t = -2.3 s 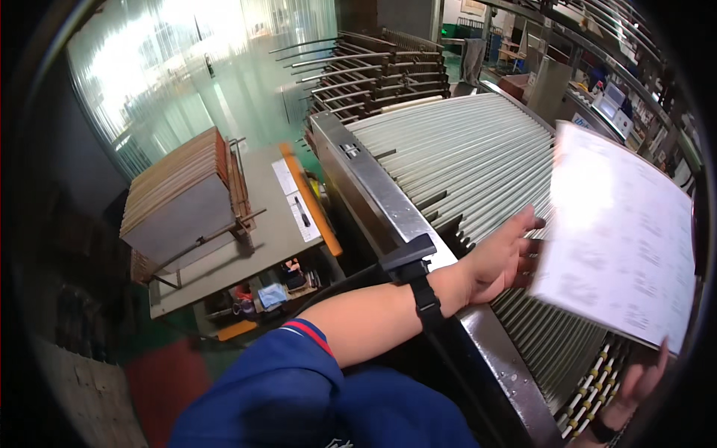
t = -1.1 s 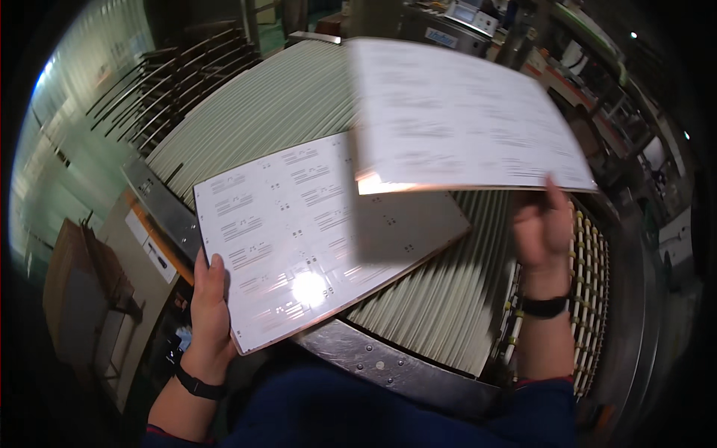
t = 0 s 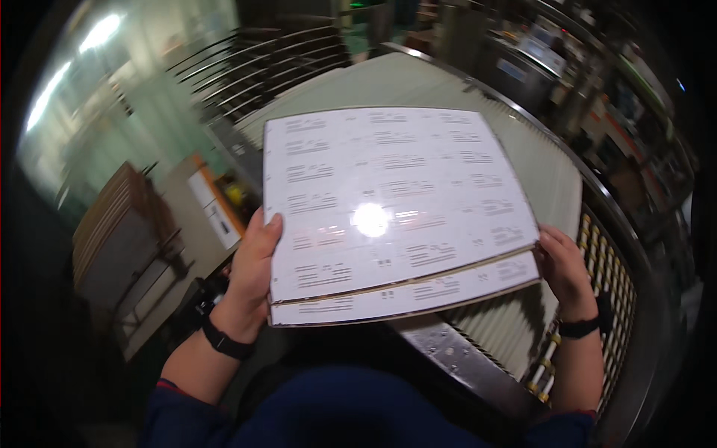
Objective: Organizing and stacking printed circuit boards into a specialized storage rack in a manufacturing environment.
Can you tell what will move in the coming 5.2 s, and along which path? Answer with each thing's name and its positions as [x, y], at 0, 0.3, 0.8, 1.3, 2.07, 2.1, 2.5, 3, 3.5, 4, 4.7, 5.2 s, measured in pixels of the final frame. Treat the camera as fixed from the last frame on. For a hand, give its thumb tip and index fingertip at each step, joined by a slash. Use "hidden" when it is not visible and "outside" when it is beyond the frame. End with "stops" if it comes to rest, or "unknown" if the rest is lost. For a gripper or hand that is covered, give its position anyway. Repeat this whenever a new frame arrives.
white printed circuit board: [409, 296] [335, 294] [90, 267] [93, 265] hidden hidden hidden hidden hidden hidden hidden hidden
white printed circuit board: [392, 196] [333, 170] [113, 172] [100, 210] [114, 216] [117, 217] [124, 232] [148, 280] [148, 280] [148, 280] hidden hidden
left hand: [279, 215]/[295, 202] [196, 223]/[208, 198] [34, 266]/[34, 246] [52, 294]/[50, 284] [67, 292]/[62, 286] [68, 292]/[63, 286] [69, 302]/[65, 295] [61, 311]/[57, 289] [153, 302]/[153, 286] [147, 296]/[151, 290] [131, 313]/[126, 310] [130, 313]/[124, 314]
right hand: [542, 236]/[531, 227] [528, 202]/[512, 173] [209, 107]/[188, 68] [139, 205]/[138, 203] [162, 211]/[162, 204] [163, 210]/[163, 203] [161, 223]/[164, 219] [300, 168]/[311, 143] [316, 183]/[343, 152] [285, 191]/[304, 167] [209, 262]/[208, 248] [180, 253]/[179, 241]

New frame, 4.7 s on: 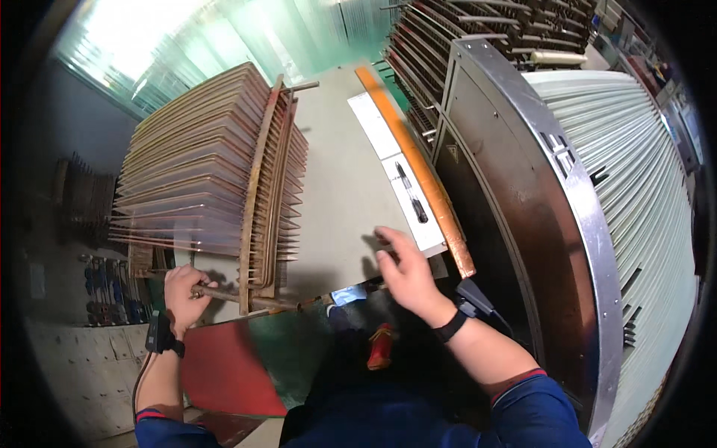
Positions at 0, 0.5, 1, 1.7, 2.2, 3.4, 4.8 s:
left hand: [213, 288]/[205, 285] [211, 289]/[201, 290] [202, 297]/[199, 295] [201, 298]/[202, 290] [206, 296]/[205, 290] [206, 301]/[204, 289] [207, 302]/[205, 284]
right hand: [382, 254]/[381, 229] [314, 211]/[313, 190] [302, 193]/[301, 168] [310, 188]/[302, 165] [311, 179]/[305, 170] [293, 194]/[295, 191] [298, 227]/[298, 222]

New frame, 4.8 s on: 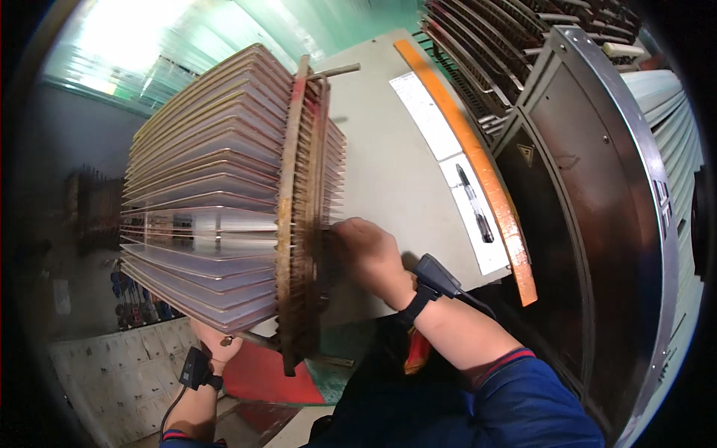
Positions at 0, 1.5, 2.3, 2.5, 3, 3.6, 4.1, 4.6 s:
left hand: [239, 325]/[235, 304] [228, 313]/[232, 305] [228, 321]/[227, 313] [230, 321]/[228, 311] [234, 317]/[233, 305] [236, 317]/[236, 304] [236, 307]/[235, 301] [264, 331]/[250, 312]
right hand: [341, 243]/[340, 237] [342, 256]/[342, 242] [339, 258]/[341, 253] [339, 260]/[339, 252] [340, 252]/[344, 248] [340, 253]/[337, 251] [353, 255]/[344, 241] [342, 286]/[338, 257]

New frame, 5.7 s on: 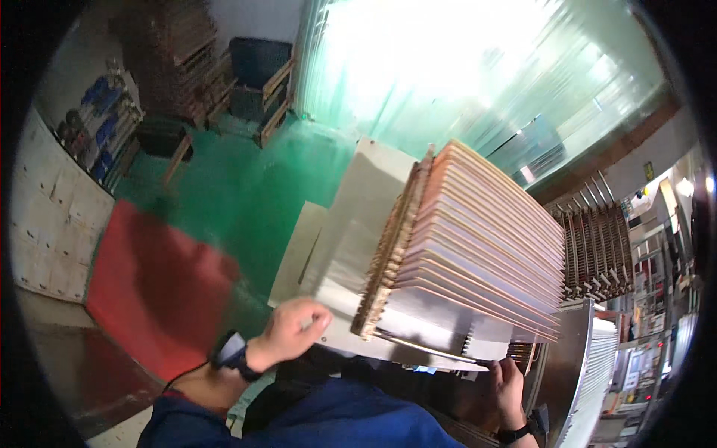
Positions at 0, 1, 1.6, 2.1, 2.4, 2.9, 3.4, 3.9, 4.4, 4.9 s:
slotted metal rack of circuit boards: [465, 252] [484, 284] [487, 287] [485, 286] [489, 286] [483, 287] [479, 283] [475, 277] hidden hidden
left hand: [331, 320]/[331, 319] [378, 259]/[386, 245] [378, 263]/[386, 246] [378, 259]/[387, 243] [394, 218]/[403, 195] [389, 219]/[402, 196] [390, 222]/[400, 206] [395, 216]/[399, 215] stops

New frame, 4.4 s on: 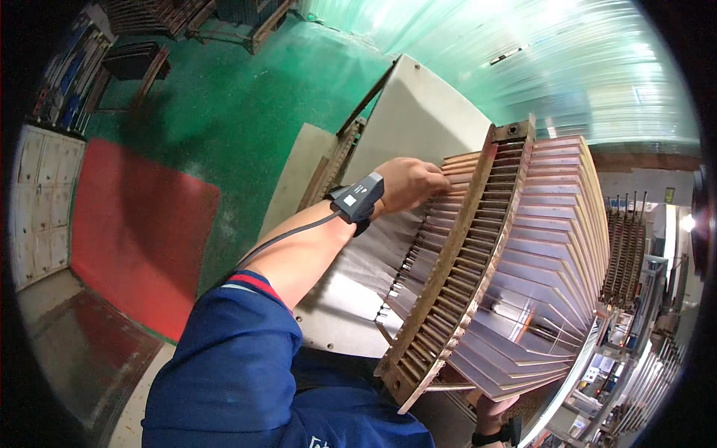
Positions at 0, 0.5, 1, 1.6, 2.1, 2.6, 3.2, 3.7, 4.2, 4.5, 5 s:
slotted metal rack of circuit boards: hidden hidden hidden hidden [498, 257] [521, 283] [577, 374] [577, 374] [572, 362] [570, 345] [502, 270]
left hand: [435, 190]/[444, 188] [436, 189]/[446, 188] [434, 191]/[448, 188] [429, 187]/[438, 179] [376, 297]/[410, 266] [381, 296]/[396, 254] [353, 266]/[346, 246] [494, 259]/[476, 240] [431, 216]/[442, 219] [448, 204]/[444, 213] [453, 184]/[446, 201]

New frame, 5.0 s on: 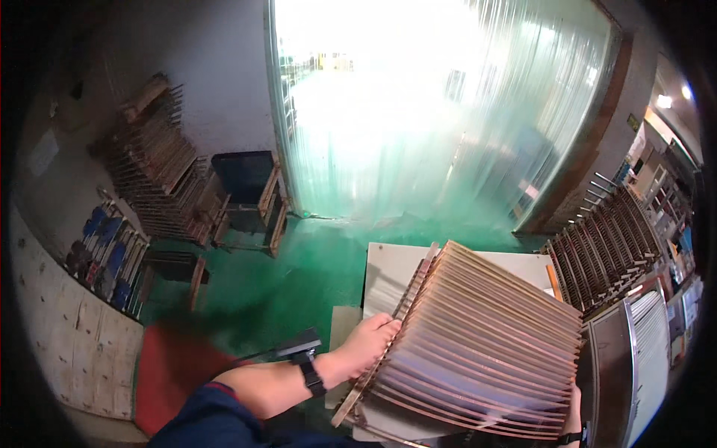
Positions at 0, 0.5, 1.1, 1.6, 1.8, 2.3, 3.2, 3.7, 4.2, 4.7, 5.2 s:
slotted metal rack of circuit boards: [476, 347] [289, 229] [298, 136] [344, 103] [363, 107] [382, 88] [349, 65] [329, 58] [308, 47] [298, 50] [282, 56]
left hand: [401, 322]/[401, 331] [227, 210]/[233, 220] [245, 164]/[248, 168] [301, 117]/[303, 121] [326, 102]/[328, 106] [355, 75]/[355, 82] [334, 60]/[334, 65] [314, 55]/[315, 59] [295, 53]/[297, 55] [286, 56]/[288, 57] [269, 63]/[271, 65]
right hand: [573, 379]/[561, 380] [441, 288]/[432, 290] [390, 168]/[388, 172] [409, 129]/[407, 132] [427, 136]/[424, 136] [426, 99]/[423, 102] [376, 66]/[375, 67] [357, 61]/[355, 62] [331, 50]/[330, 51] [318, 51]/[318, 52] [299, 62]/[299, 62]

